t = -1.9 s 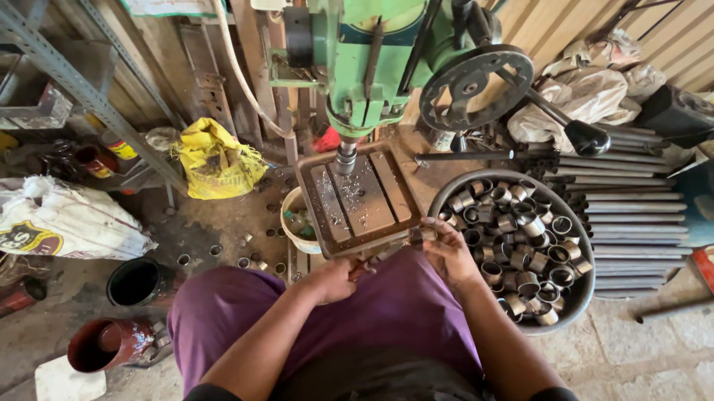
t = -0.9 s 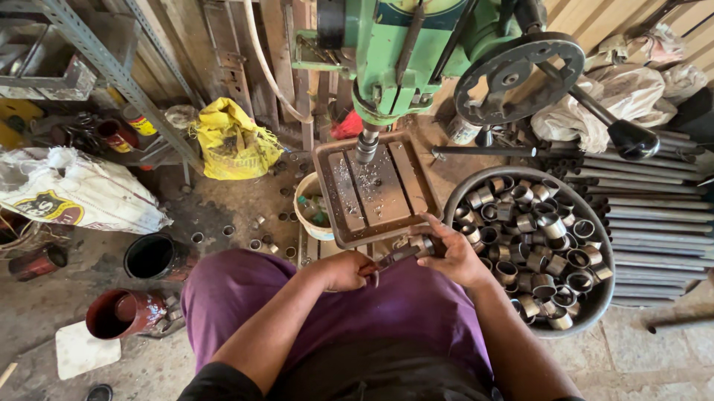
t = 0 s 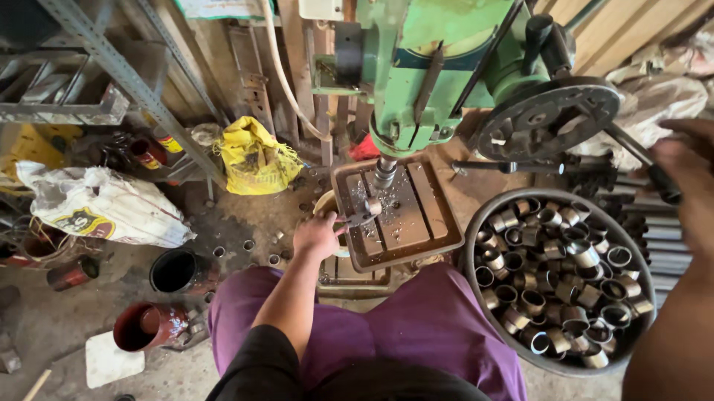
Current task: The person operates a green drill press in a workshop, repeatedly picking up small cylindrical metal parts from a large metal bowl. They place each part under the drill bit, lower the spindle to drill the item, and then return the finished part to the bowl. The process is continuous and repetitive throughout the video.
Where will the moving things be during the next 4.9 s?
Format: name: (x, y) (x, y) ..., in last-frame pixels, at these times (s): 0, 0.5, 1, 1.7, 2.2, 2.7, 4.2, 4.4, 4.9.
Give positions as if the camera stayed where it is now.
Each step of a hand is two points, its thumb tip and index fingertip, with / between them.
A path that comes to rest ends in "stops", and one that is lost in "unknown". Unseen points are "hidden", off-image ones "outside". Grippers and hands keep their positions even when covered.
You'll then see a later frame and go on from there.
drill press feed lever with black knobs: (634, 149) (562, 169) (597, 149) (549, 166) (540, 163) (541, 153) (562, 154) (562, 160) (526, 162)
right hand: (670, 147)/(665, 127) (547, 178)/(543, 167) (591, 165)/(583, 156) (538, 178)/(540, 166) (528, 174)/(530, 162) (533, 165)/(528, 163) (540, 172)/(533, 163) (548, 172)/(557, 155) (511, 168)/(514, 173)

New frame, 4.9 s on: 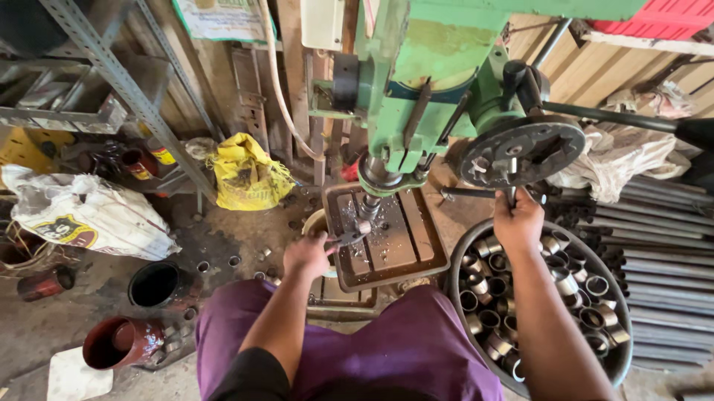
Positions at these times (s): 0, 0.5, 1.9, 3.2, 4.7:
red-handled pliers: (345, 238) (360, 235) (269, 230) (408, 305) (349, 233)
short metal pipe sleeve: (364, 226) (380, 221) hidden hidden hidden
short metal pipe sleeve: hidden hidden (541, 281) (439, 300) (368, 220)
drill press feed lever with black knobs: (512, 187) (606, 174) (606, 174) (606, 174) (559, 176)
left hand: (332, 251)/(324, 245) (351, 246)/(342, 235) (267, 247)/(254, 236) (386, 312)/(388, 307) (344, 241)/(333, 232)
right hand: (498, 192)/(501, 197) (605, 217)/(712, 203) (531, 285)/(540, 266) (442, 305)/(423, 255) (567, 195)/(564, 179)

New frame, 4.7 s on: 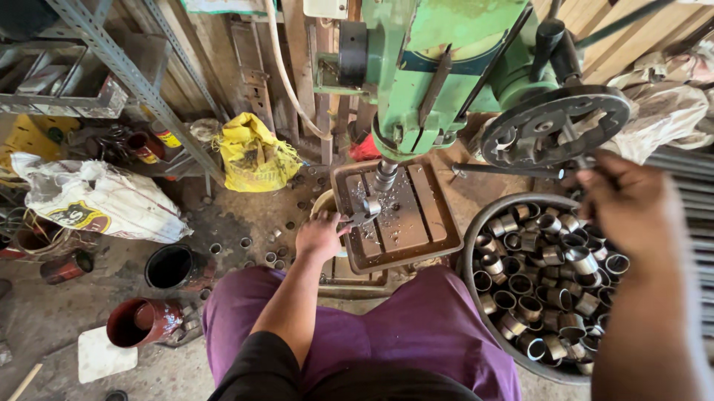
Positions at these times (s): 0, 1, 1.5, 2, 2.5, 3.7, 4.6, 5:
drill press feed lever with black knobs: (580, 158) (554, 162) (546, 167) (541, 168) (540, 168) (541, 171) (631, 58) (602, 13)
right hand: (586, 177)/(583, 160) (544, 177)/(544, 171) (535, 178)/(537, 172) (530, 176)/(532, 169) (528, 177)/(530, 173) (527, 175)/(527, 178) (667, 13)/outside (615, 7)/(593, 3)

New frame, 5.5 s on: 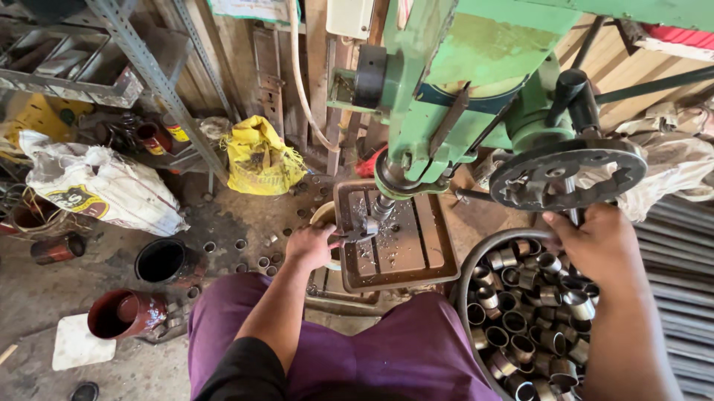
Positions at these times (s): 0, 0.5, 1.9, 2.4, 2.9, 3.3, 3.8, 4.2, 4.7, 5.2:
red-handled pliers: (351, 236) (355, 236) (332, 248) (277, 239) (299, 227) (345, 250) (365, 253) (406, 276) (410, 272) (403, 270)
short metal pipe sleeve: hidden hidden hidden hidden hidden hidden (503, 271) (468, 271) (451, 277) (437, 270)
drill press feed lever with black knobs: (573, 209) (570, 211) (661, 217) stops
left hand: (340, 241)/(334, 231) (340, 245)/(338, 232) (324, 266)/(330, 248) (285, 253)/(267, 249) (278, 260)/(285, 245) (322, 270)/(332, 257) (348, 277)/(357, 266) (367, 292)/(388, 283) (377, 286)/(390, 278) (376, 283)/(385, 272)
right hand: (550, 211)/(555, 215) (553, 212)/(554, 212) (616, 276)/(636, 251) (558, 289)/(586, 272) (583, 302)/(588, 296) (530, 273)/(538, 270) (521, 264)/(509, 261) (486, 257)/(463, 258) (457, 261)/(442, 265) (437, 258)/(430, 253)

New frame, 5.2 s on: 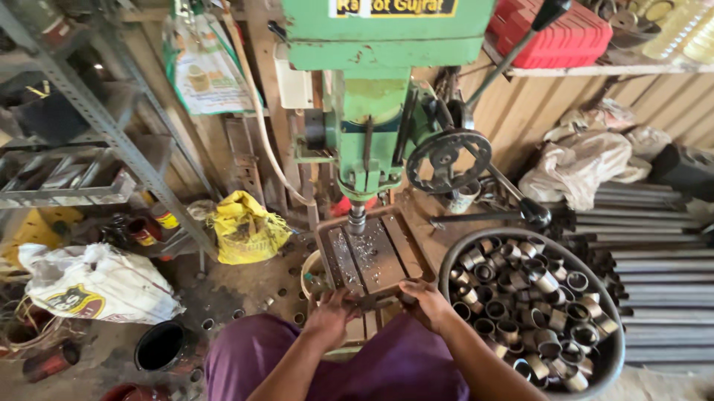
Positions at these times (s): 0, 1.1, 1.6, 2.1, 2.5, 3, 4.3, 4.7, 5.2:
red-handled pliers: (374, 297) (372, 293) (364, 295) (341, 284) (339, 273) stops
short metal pipe sleeve: (407, 294) (401, 275) (391, 279) (363, 269) (356, 259) stops
drill press feed lever with black knobs: (508, 187) (508, 187) (508, 187) (508, 187) (512, 196) (498, 197) (478, 210) (474, 215) (474, 216)
left hand: (352, 314)/(359, 303) (347, 314)/(356, 297) (347, 309)/(350, 301) (326, 299)/(320, 285) (332, 283)/(320, 276) stops
right hand: (404, 283)/(399, 281) (392, 276)/(394, 266) (390, 275)/(387, 265) (430, 255)/(426, 260) (558, 209)/(547, 192) (522, 214)/(511, 200) (480, 222)/(480, 212) (477, 224)/(477, 215) (474, 222)/(474, 217)

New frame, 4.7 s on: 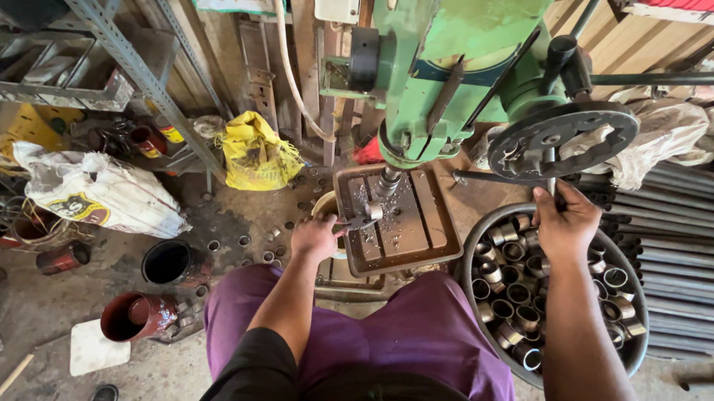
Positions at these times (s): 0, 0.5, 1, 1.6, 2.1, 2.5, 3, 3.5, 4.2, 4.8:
red-handled pliers: (355, 223) (352, 223) (355, 223) (355, 224) (355, 225) (354, 225) (358, 222) (355, 223) (314, 214) (273, 235)
short metal pipe sleeve: (374, 211) (373, 211) (374, 210) (373, 211) (374, 213) (372, 212) (377, 210) (375, 209) (332, 193) hidden
drill press feed lever with black knobs: (551, 183) (546, 183) (549, 178) (628, 75) (607, 95) (572, 177) (575, 172) (578, 169) (648, 171) (648, 171)
left hand: (345, 231)/(332, 222) (345, 231)/(330, 221) (344, 231)/(333, 220) (344, 233)/(334, 224) (343, 235)/(334, 222) (342, 234)/(332, 226) (344, 230)/(336, 224) (347, 230)/(334, 225) (301, 237)/(294, 221) (282, 242)/(251, 231)
right hand: (538, 189)/(540, 178) (532, 186)/(534, 180) (551, 175)/(536, 194) (646, 47)/(584, 9) (653, 100)/(629, 98) (558, 193)/(576, 166) (564, 181)/(583, 166) (570, 187)/(589, 171) (629, 243)/(648, 227) (545, 263)/(555, 245)

